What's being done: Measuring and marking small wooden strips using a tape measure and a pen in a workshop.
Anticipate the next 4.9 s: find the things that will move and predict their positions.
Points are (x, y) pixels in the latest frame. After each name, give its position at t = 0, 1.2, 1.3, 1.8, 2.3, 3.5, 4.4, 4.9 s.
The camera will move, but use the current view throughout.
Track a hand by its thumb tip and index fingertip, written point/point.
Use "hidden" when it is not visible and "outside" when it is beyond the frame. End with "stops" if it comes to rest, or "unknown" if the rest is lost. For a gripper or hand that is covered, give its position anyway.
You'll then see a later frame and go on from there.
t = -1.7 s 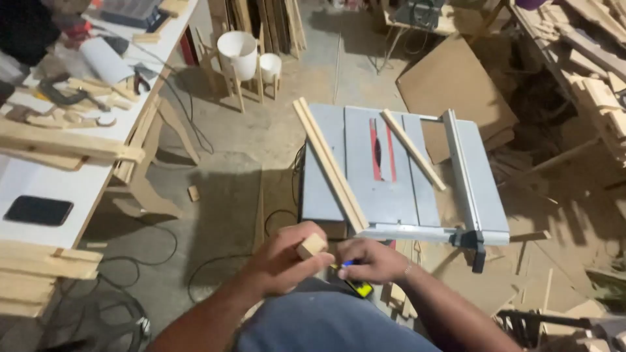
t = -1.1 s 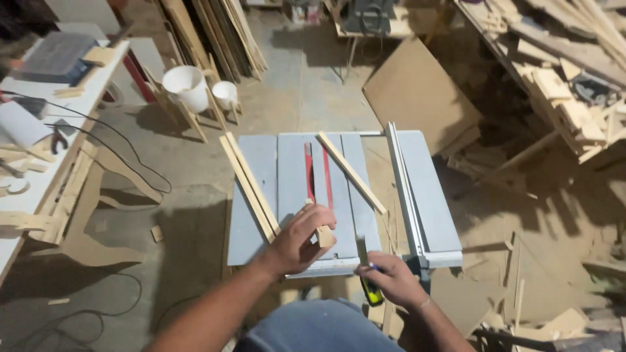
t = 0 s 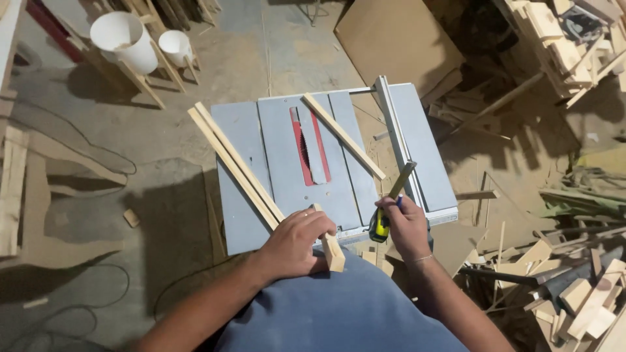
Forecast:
yellow and black tape measure: (379, 225) (381, 219) (382, 214) (332, 221) (284, 261) (284, 291) (310, 247) (315, 255)
blue and white pen: (399, 201) (400, 195) (401, 190) (366, 185) (363, 232) (375, 252) (368, 203) (372, 202)
short square wooden strip: (328, 240) (339, 241) (338, 239) (340, 248) (337, 236) (338, 237) (346, 215) (348, 206)
left hand: (340, 258)/(335, 235) (341, 268)/(341, 247) (342, 265)/(337, 235) (341, 202)/(341, 186) (305, 229)/(306, 244) (321, 264)/(314, 275) (337, 212)/(340, 228) (346, 213)/(336, 232)
right hand: (384, 197)/(376, 204) (383, 191)/(375, 198) (384, 187)/(377, 194) (337, 184)/(334, 182) (353, 240)/(344, 236) (361, 270)/(345, 258) (361, 215)/(344, 213) (363, 222)/(343, 209)

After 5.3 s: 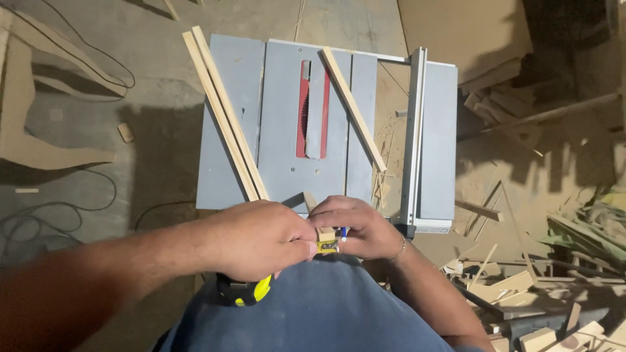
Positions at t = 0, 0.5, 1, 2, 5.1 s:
yellow and black tape measure: (245, 289) (249, 294) (252, 297) (269, 280) (286, 165)
blue and white pen: (343, 234) (347, 241) (349, 246) (367, 239) hidden
short square wooden strip: (319, 219) (321, 223) (323, 227) (334, 225) (321, 201)
left hand: (308, 247)/(291, 268) (315, 254)/(304, 279) (319, 260)/(311, 283) (308, 237)/(309, 258) outside
right hand: (323, 252)/(307, 225) (327, 260)/(310, 234) (328, 263)/(312, 240) (341, 254)/(330, 228) (347, 223)/(361, 197)

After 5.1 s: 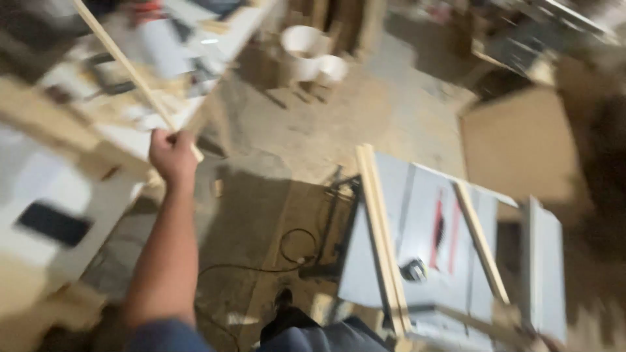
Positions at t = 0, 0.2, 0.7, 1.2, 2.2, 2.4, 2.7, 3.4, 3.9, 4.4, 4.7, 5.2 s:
short square wooden strip: (479, 325) (498, 338) outside outside outside (511, 344) (488, 320) (451, 282) (453, 285) (455, 282) (462, 284) (463, 289)
long thin wooden strip: (135, 76) (278, 107) outside outside outside outside outside (461, 302) (466, 288) (462, 283) (468, 284) (475, 292)
left hand: (181, 135)/(177, 139) (289, 180)/(283, 167) outside outside outside outside (537, 324)/(551, 328) (457, 294)/(456, 293) (460, 307)/(462, 305) (459, 303)/(461, 301) (465, 306)/(468, 303) (463, 306)/(468, 306)
right hand: outside/(543, 337) outside/(527, 341) outside outside outside outside outside outside outside/(508, 351) outside/(495, 346) stops

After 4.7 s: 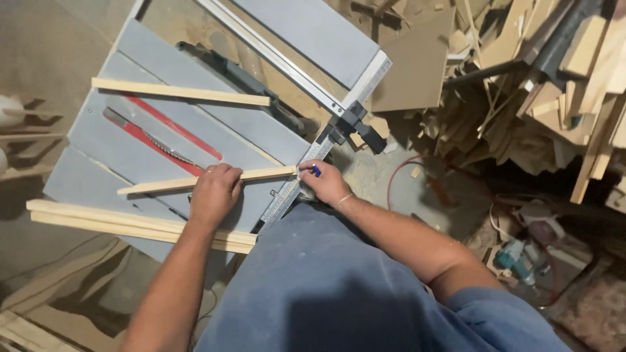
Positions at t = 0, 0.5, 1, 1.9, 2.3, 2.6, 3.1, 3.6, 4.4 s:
blue and white pen: (315, 170) (314, 172) (310, 166) (310, 166) (310, 166) (310, 166) (310, 166) (332, 169) (314, 178)
short square wooden strip: (209, 183) (218, 181) (217, 181) (217, 181) (217, 181) (217, 181) (221, 181) (232, 177) (230, 177)
long thin wooden strip: (208, 181) (218, 178) (218, 178) (217, 178) (217, 179) (218, 178) (220, 177) (230, 175) (230, 175)
left hand: (240, 183)/(240, 176) (243, 181)/(245, 174) (242, 181)/(246, 174) (217, 187)/(218, 179) (217, 187)/(218, 180) (218, 187)/(219, 178) (279, 169)/(276, 166) (285, 168)/(283, 167) (282, 173)/(281, 166)
right hand: (302, 174)/(299, 166) (303, 175)/(299, 166) (297, 168)/(297, 161) (296, 167)/(298, 164) (296, 167)/(298, 164) (296, 167)/(298, 164) (296, 166)/(299, 164) (319, 169)/(318, 165) (307, 175)/(302, 166)

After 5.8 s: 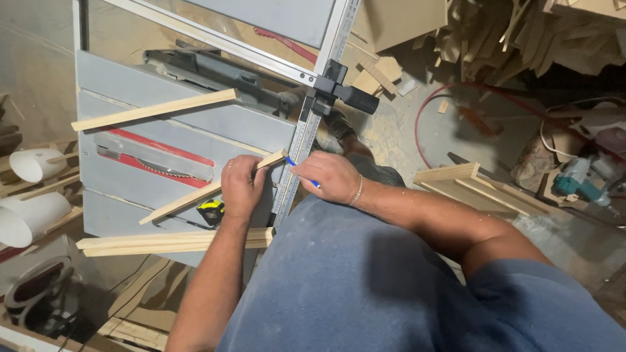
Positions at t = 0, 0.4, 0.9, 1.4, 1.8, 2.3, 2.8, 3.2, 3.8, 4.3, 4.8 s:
blue and white pen: (302, 172) (301, 172) (301, 173) (299, 173) (315, 163) (327, 163) (305, 205) (319, 214) (381, 115) (357, 142) (239, 230)
short square wooden strip: (214, 190) (214, 190) (214, 189) (214, 190) (214, 191) (213, 195) (212, 192) (212, 192) (211, 195) (198, 242) (196, 283)
long thin wooden strip: (212, 188) (212, 188) (212, 188) (211, 189) (210, 190) (200, 201) (192, 243) (209, 214) (217, 114) (259, 178) (224, 257)
left hand: (267, 168)/(261, 164) (267, 168)/(261, 164) (266, 169)/(261, 163) (267, 168)/(260, 164) (267, 169)/(261, 163) (238, 182)/(235, 177) (260, 223)/(265, 217) (278, 225)/(277, 217) (278, 174)/(274, 172) (231, 251)/(216, 241) (210, 316)/(192, 326)
right hand: (297, 177)/(294, 173) (296, 178)/(293, 173) (297, 179)/(295, 174) (297, 179)/(295, 175) (307, 167)/(306, 162) (316, 162)/(318, 157) (295, 219)/(292, 203) (311, 221)/(306, 209) (343, 133)/(343, 118) (304, 174)/(308, 159) (231, 252)/(233, 243)

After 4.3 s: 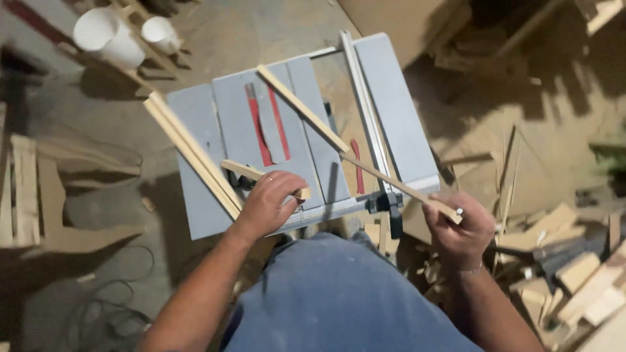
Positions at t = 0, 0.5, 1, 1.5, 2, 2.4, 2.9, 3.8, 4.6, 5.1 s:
blue and white pen: (459, 211) (392, 187) (412, 211) (442, 246) (492, 306) (496, 312) (439, 307) outside (414, 314) (410, 316)
short square wooden strip: (265, 179) (258, 191) (265, 196) (280, 205) (276, 212) (275, 211) (273, 212) (282, 211) stops
long thin wooden strip: (399, 185) (355, 190) (351, 181) (443, 209) (407, 284) (401, 282) (383, 281) (353, 311) (370, 296) (370, 300)
left hand: (298, 201)/(307, 187) (279, 209)/(282, 199) (276, 213)/(268, 201) (302, 221)/(292, 200) (294, 237)/(294, 221) (284, 246)/(292, 222) (306, 247)/(297, 221) (314, 252)/(311, 227) stops
right hand: (420, 202)/(429, 199) (364, 192)/(373, 189) (338, 183)/(346, 179) (390, 200)/(391, 207) (467, 308)/(445, 293) (472, 317)/(451, 290) (404, 309)/(391, 288) outside/(359, 333) (379, 326)/(359, 299) (367, 322)/(356, 302)

